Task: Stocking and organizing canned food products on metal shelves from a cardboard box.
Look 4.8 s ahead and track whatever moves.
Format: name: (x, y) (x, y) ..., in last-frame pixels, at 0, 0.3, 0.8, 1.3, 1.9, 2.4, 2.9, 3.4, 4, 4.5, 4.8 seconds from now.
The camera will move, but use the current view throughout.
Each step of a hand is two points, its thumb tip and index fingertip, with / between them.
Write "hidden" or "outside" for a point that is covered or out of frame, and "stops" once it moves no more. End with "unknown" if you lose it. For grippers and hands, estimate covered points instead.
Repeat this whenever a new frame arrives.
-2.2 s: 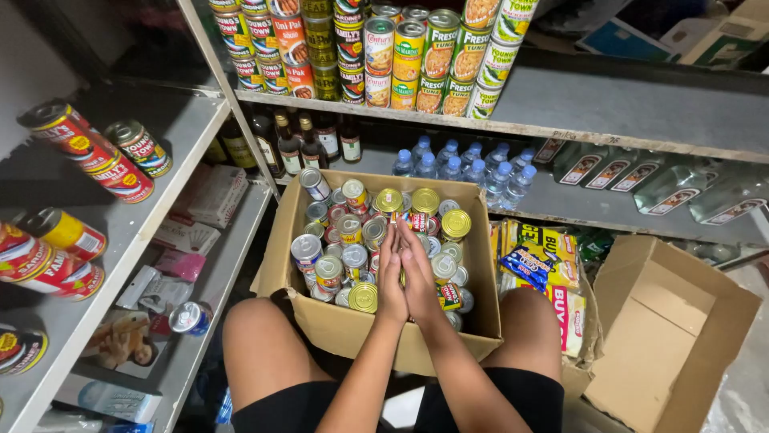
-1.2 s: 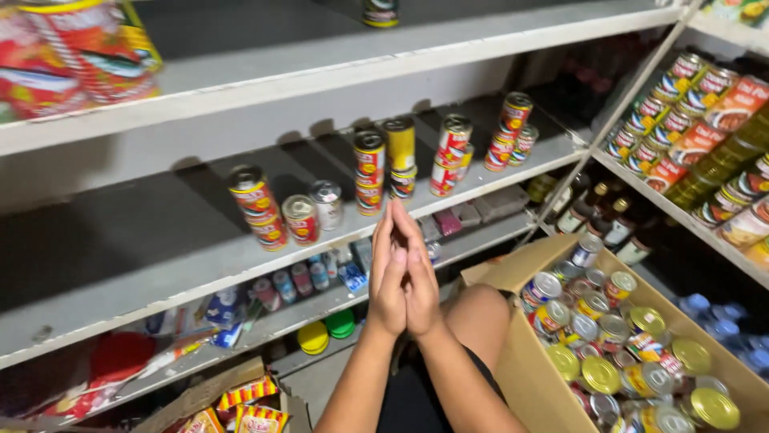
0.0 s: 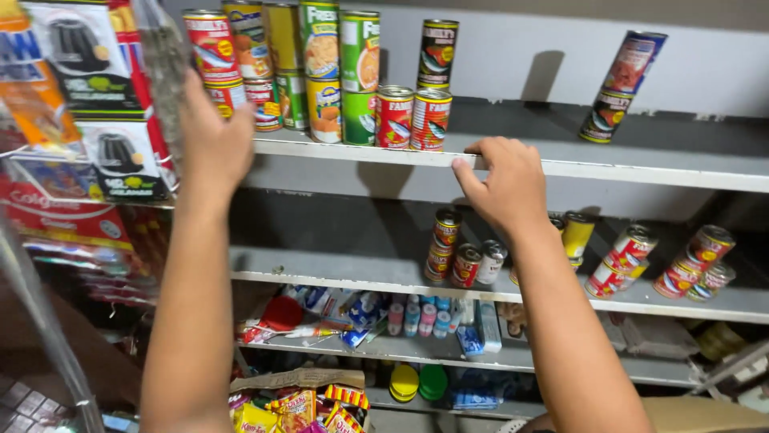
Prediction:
stack of two red Family's sardine cans: (216, 66) (216, 66) (238, 66) (237, 61) (228, 60) (173, 35) (443, 120) (685, 235) (706, 321) (701, 296) (696, 291)
yellow Argentina can stacked on a Young's Town can: (254, 66) (254, 66) (254, 66) (275, 61) (262, 60) (212, 17) (500, 112) (755, 245) (747, 339) outside outside
left hand: (238, 106)/(188, 66) (220, 24)/(216, 53) (257, 47)/(243, 43) (277, 77)/(248, 49) (280, 77)/(257, 63) (264, 44)/(236, 18) (489, 143)/(483, 109) (745, 268)/(738, 237) (755, 347)/(746, 327) (746, 303)/(708, 278) (746, 299)/(702, 275)
right hand: (456, 163)/(471, 156) (460, 161)/(473, 154) (449, 158)/(485, 138) (452, 160)/(481, 145) (371, 144)/(404, 74) (311, 136)/(347, 51) (516, 104)/(490, 95) outside/(746, 233) (766, 339)/(743, 334) outside outside

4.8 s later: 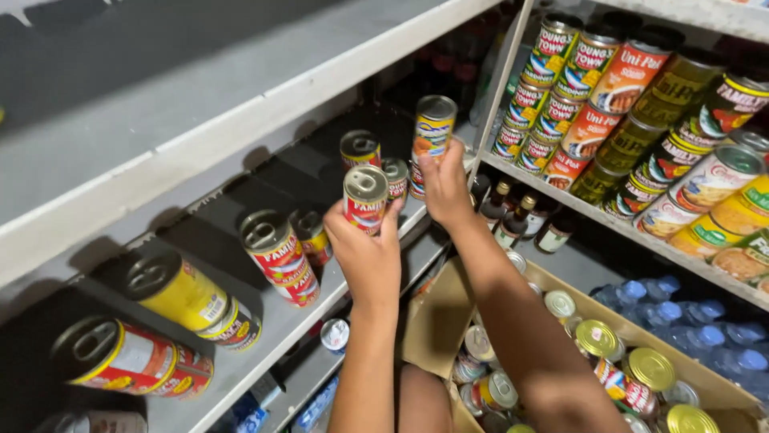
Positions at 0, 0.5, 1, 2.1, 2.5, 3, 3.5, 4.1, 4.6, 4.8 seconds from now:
stack of two red Family's sardine cans: (365, 209) (344, 196) stops
yellow Argentina can stacked on a Young's Town can: (429, 144) (417, 154) stops
yellow 555 sardine can: hidden hidden hidden hidden hidden hidden outside (122, 387) hidden hidden
left hand: (399, 202)/(352, 201) (383, 222)/(327, 210) (321, 316)/(267, 284) unknown
right hand: (426, 152)/(437, 139) (431, 167)/(454, 148) (237, 279)/(246, 229) unknown

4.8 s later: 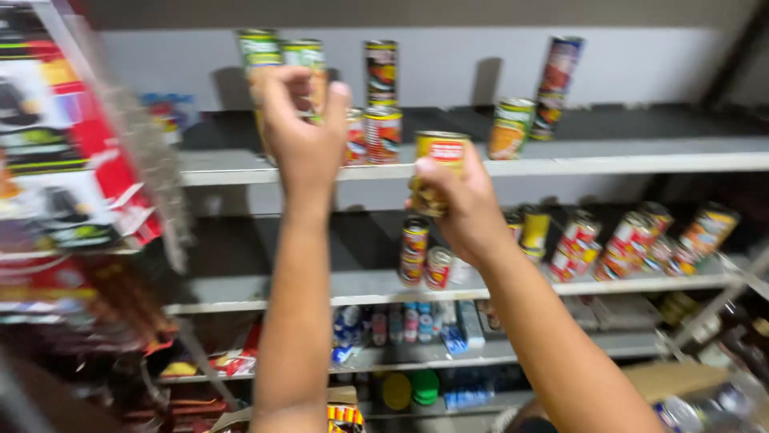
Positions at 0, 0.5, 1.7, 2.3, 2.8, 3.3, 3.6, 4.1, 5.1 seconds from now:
yellow 555 sardine can: (437, 172) (349, 168) (374, 187) (397, 196) (483, 170) (584, 127) (585, 125) (589, 119) hidden
green and orange Fresca tuna can: (509, 129) (509, 129) (509, 129) (509, 129) (509, 129) (509, 129) (509, 129) (611, 166) outside
green and blue Fresca tuna can: (261, 58) (261, 58) (261, 58) hidden hidden (460, 147) (462, 154) (495, 189) outside
green and orange Fresca tuna can: (305, 75) (305, 75) (305, 75) (312, 78) (404, 64) (501, 119) (506, 124) (539, 162) outside
left hand: (339, 87)/(308, 74) (270, 75)/(270, 89) (282, 75)/(272, 74) (333, 59)/(294, 36) (453, 39)/(401, 28) (529, 99)/(497, 81) (533, 102)/(500, 88) (575, 141)/(535, 128) outside
right hand: (431, 162)/(431, 150) (356, 150)/(358, 141) (383, 168)/(379, 162) (399, 178)/(397, 173) (479, 158)/(485, 148) (572, 115)/(633, 85) (540, 113)/(574, 85) (583, 174)/(650, 141) outside

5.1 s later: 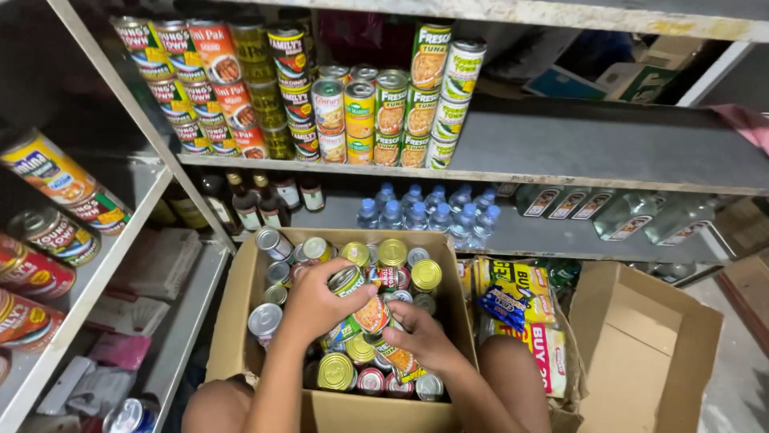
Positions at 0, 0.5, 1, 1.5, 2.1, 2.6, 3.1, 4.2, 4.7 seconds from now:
green and orange Fresca tuna can: (399, 351) (394, 352) (376, 344) (373, 345) (374, 341) (374, 338) (372, 324) (372, 215) (360, 217)
green and blue Fresca tuna can: (342, 325) (347, 286) (324, 317) (329, 304) (325, 313) (331, 318) (333, 319) (335, 218) (323, 219)
green and orange Fresca tuna can: (359, 301) (366, 307) (357, 286) (357, 286) (358, 282) (361, 277) (371, 263) (402, 96) (395, 95)
left hand: (375, 289)/(354, 272) (374, 297)/(348, 266) (317, 293)/(294, 259) (326, 278)/(322, 268) (350, 302)/(338, 280) (358, 317)/(343, 287) (374, 338)/(345, 299) (377, 234)/(342, 198) (363, 224)/(328, 194)
right hand: (384, 329)/(371, 308) (386, 323)/(379, 305) (378, 308)/(360, 300) (376, 308)/(361, 304) (380, 302)/(361, 302) (387, 301)/(364, 298) (391, 291)/(380, 277) (387, 114)/(419, 79) (381, 92)/(407, 51)

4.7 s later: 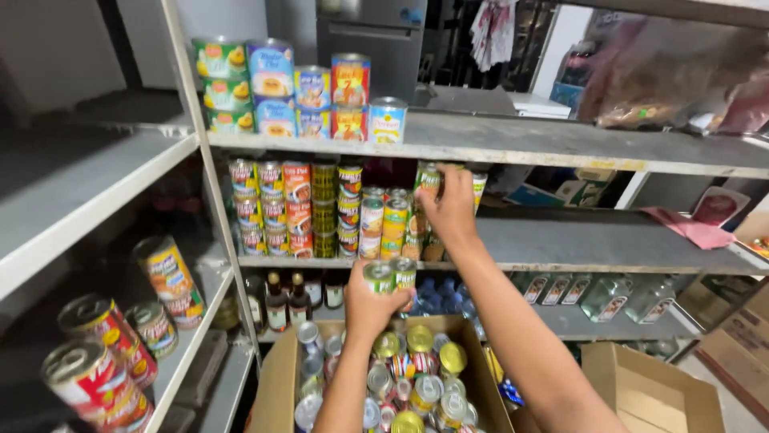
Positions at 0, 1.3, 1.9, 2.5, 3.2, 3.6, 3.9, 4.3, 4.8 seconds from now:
green and orange Fresca tuna can: (404, 281) (391, 284) (392, 288) (397, 288) (417, 333) (429, 301) (426, 303) (418, 305) (413, 310)
green and blue Fresca tuna can: (380, 281) (366, 288) (368, 292) (373, 293) (387, 351) (410, 348) (415, 348) (412, 356) (413, 360)
green and orange Fresca tuna can: (427, 190) (418, 180) (419, 179) (416, 177) (425, 170) stops
left hand: (410, 285)/(380, 263) (401, 292)/(371, 270) (403, 297)/(373, 279) (408, 299)/(377, 281) (404, 359)/(379, 333) (417, 353)/(405, 326) (424, 354)/(410, 326) (417, 354)/(407, 327) (399, 340)/(404, 329)
right hand: (418, 188)/(438, 162) (408, 184)/(430, 158) (412, 184)/(435, 166) (414, 186)/(427, 159) (423, 329)/(406, 324) (438, 301)/(426, 291) (430, 304)/(417, 292) (425, 307)/(411, 299) (423, 314)/(407, 299)

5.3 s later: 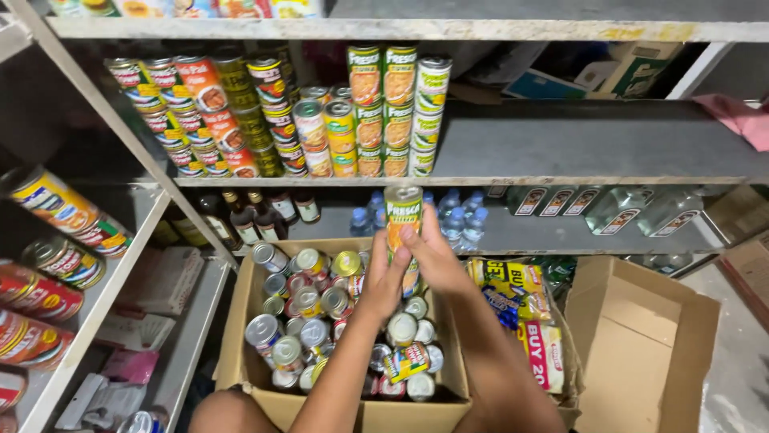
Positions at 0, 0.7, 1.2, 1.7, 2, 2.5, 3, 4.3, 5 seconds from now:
green and orange Fresca tuna can: (402, 216) (427, 188) (376, 167) (356, 168) (357, 169) (352, 177) (354, 178) (402, 181) (444, 165)
green and blue Fresca tuna can: (407, 272) (434, 243) (397, 219) (378, 219) (382, 221) (376, 229) (380, 230) (423, 239) (444, 222)
left hand: (404, 246)/(403, 230) (425, 216)/(432, 204) (381, 194)/(385, 179) (361, 197)/(365, 183) (363, 197)/(367, 181) (358, 205)/(366, 193) (361, 205)/(370, 195) (410, 210)/(414, 199) (433, 196)/(427, 182)
right hand: (405, 227)/(398, 207) (480, 155)/(463, 149) (403, 105)/(377, 120) (389, 129)/(373, 142) (384, 131)/(372, 144) (400, 133)/(389, 124) (400, 137)/(392, 115) (476, 144)/(473, 130) (450, 192)/(442, 175)

